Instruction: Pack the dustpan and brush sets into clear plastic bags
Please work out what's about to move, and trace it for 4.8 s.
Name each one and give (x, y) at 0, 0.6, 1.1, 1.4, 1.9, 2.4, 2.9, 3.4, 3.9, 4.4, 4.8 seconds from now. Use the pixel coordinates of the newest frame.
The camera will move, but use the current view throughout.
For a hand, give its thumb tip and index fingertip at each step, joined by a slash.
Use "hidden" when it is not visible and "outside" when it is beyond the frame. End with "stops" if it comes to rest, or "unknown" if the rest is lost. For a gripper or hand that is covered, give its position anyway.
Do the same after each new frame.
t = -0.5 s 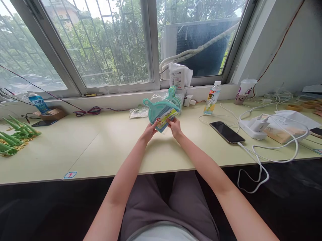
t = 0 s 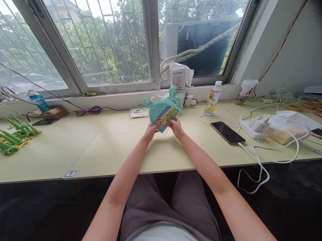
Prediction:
mint green dustpan and brush set in clear bag: (163, 113) (166, 111) (162, 116) (156, 117) (159, 118) (163, 117) (163, 120) (166, 116) (166, 116) (168, 114) (169, 113)
left hand: (162, 123)/(160, 119) (168, 126)/(171, 122) (159, 123)/(158, 120) (150, 122)/(150, 119) (153, 124)/(155, 121) (158, 127)/(158, 121) (161, 130)/(160, 123) (166, 131)/(156, 116) (159, 126)/(156, 117) (162, 128)/(154, 115) (162, 127)/(159, 123)
right hand: (167, 117)/(169, 117) (171, 114)/(172, 114) (170, 115)/(169, 120) (176, 118)/(171, 114) (172, 116)/(173, 117) (173, 116)/(174, 117) (172, 120)/(174, 117) (176, 117)/(178, 116) (176, 117)/(177, 116) (178, 117)/(179, 116) (179, 116)/(180, 116)

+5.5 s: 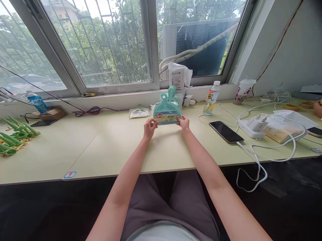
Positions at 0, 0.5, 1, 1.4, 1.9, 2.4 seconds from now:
mint green dustpan and brush set in clear bag: (167, 112) (167, 112) (163, 115) (160, 115) (159, 116) (164, 112)
left hand: (158, 122)/(157, 123) (156, 120)/(156, 122) (158, 122)/(155, 120) (153, 121)/(151, 120) (152, 125)/(149, 121) (149, 125)/(146, 122)
right hand: (176, 116)/(178, 116) (177, 117)/(178, 116) (173, 118)/(175, 117) (170, 118)/(171, 118) (167, 125)/(168, 123) (174, 120)/(174, 120)

